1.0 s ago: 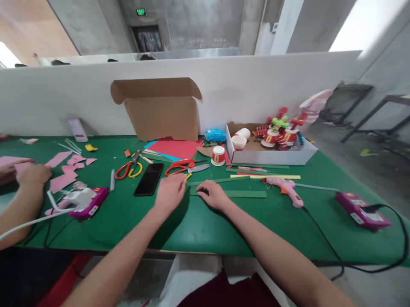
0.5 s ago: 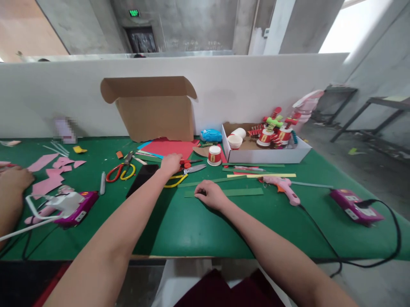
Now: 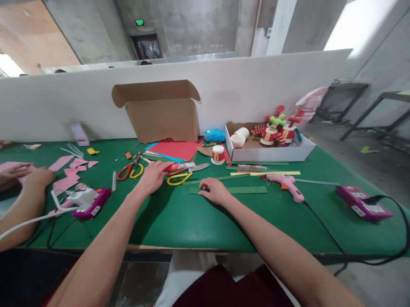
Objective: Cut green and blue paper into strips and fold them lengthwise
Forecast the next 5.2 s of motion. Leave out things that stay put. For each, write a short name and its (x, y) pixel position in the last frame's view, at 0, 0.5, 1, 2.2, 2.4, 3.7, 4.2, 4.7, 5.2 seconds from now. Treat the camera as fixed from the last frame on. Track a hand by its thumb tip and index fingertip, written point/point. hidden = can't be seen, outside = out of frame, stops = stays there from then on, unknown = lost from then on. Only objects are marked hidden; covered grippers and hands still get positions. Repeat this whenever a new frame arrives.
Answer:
red utility knife: (176, 168) (169, 181) (171, 183) (171, 184) (168, 182) (175, 192) (176, 192) (176, 192) (176, 195)
left hand: (164, 171)/(173, 163) (159, 184)/(167, 177) (160, 185)/(168, 179) (161, 186)/(167, 180) (158, 184)/(165, 178) (165, 193)/(177, 189) (163, 194)/(177, 189) stops

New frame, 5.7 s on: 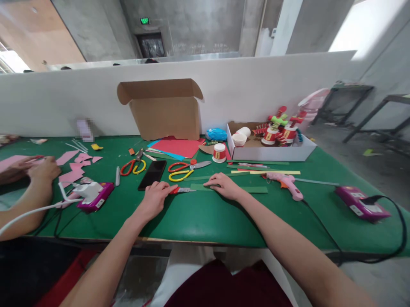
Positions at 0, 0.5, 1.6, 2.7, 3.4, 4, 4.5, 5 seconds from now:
red utility knife: (177, 189) (184, 189) (184, 189) (184, 190) (188, 190) (190, 192) (186, 190) (190, 190)
left hand: (164, 193)/(177, 187) (173, 192)/(185, 186) (171, 192)/(184, 186) (173, 193)/(185, 187) (176, 193)/(188, 187) (178, 194)/(191, 188) (173, 193)/(185, 187) (179, 192)/(189, 187)

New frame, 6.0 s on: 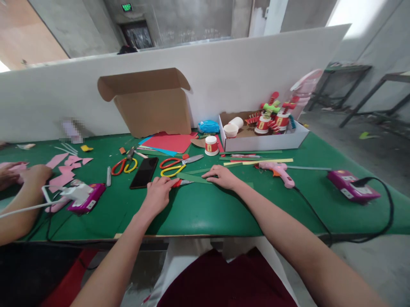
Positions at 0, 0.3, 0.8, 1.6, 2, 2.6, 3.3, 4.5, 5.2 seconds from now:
red utility knife: (179, 182) (184, 183) (183, 183) (184, 185) (186, 184) (189, 185) (192, 185) (195, 186) (196, 187)
left hand: (167, 187)/(178, 180) (172, 186)/(183, 180) (172, 188)/(183, 181) (173, 188)/(185, 181) (175, 188)/(187, 181) (178, 187)/(190, 182) (180, 188)/(192, 182) (184, 188)/(195, 183) (185, 189)/(196, 184)
right hand: (206, 179)/(201, 177) (206, 180)/(201, 177) (206, 180)/(200, 179) (206, 180)/(200, 179) (206, 180)/(200, 179) (206, 179)/(200, 180) (206, 178)/(200, 179) (221, 181)/(214, 180) (221, 180)/(214, 181)

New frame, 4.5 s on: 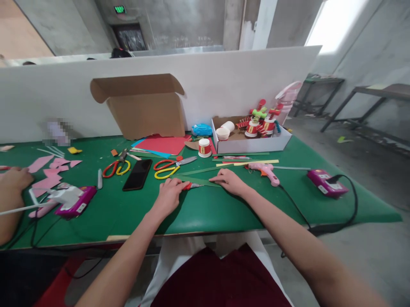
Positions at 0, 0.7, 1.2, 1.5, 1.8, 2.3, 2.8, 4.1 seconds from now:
red utility knife: (189, 186) (190, 187) (194, 185) (195, 185) (196, 185) (196, 187) (198, 186) (202, 189)
left hand: (178, 188)/(189, 183) (179, 189)/(190, 184) (181, 189)/(193, 183) (183, 189)/(194, 183) (185, 189)/(196, 183) (185, 190)/(196, 185) (186, 190)/(197, 184) (188, 193)/(200, 186)
right hand: (213, 181)/(207, 180) (214, 180)/(207, 181) (214, 180)/(207, 181) (214, 180)/(207, 181) (214, 181)/(207, 181) (220, 180)/(214, 179) stops

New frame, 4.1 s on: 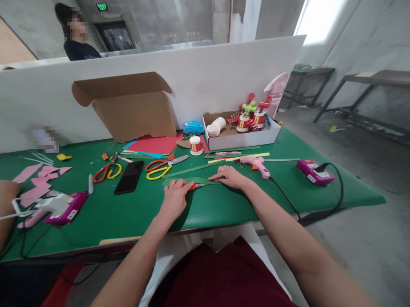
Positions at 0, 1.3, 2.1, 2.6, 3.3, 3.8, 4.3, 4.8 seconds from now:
red utility knife: (195, 186) (200, 186) (201, 186) (203, 187) (195, 182) (204, 184) (206, 186) (210, 185)
left hand: (181, 191)/(193, 183) (189, 191)/(200, 184) (189, 192)/(200, 184) (191, 191)/(202, 184) (183, 187)/(194, 180) (192, 189)/(203, 182) (194, 190)/(206, 183) (197, 190)/(208, 183)
right hand: (214, 179)/(208, 179) (214, 178)/(208, 179) (224, 179)/(217, 178) (223, 179)/(216, 179) (221, 171)/(216, 171) (224, 180)/(218, 180) stops

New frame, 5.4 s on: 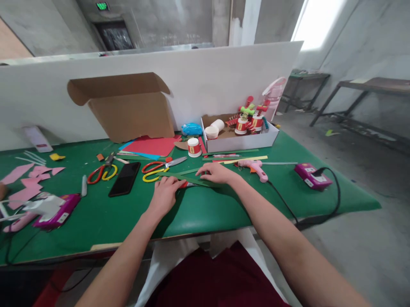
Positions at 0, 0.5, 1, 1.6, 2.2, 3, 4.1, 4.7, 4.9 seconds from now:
red utility knife: (186, 185) (175, 189) (164, 179) (157, 175) (170, 177) (181, 163) (182, 175) (191, 181) (192, 181)
wide folded green paper strip: (191, 180) (185, 178) (189, 174) (196, 155) (196, 174) (190, 167) (195, 169) stops
left hand: (174, 187)/(185, 182) (160, 196)/(173, 186) (150, 187)/(162, 177) (144, 186)/(153, 173) (156, 183)/(168, 174) (170, 168)/(178, 160) (170, 177)/(181, 172) (181, 180)/(191, 178) (182, 181)/(192, 178)
right hand: (201, 177)/(196, 177) (194, 189)/(195, 178) (195, 181)/(197, 176) (192, 150)/(188, 148) (195, 163)/(193, 162) (201, 176)/(202, 178) (203, 175)/(203, 175) (210, 182)/(213, 180) (209, 182)/(207, 181)

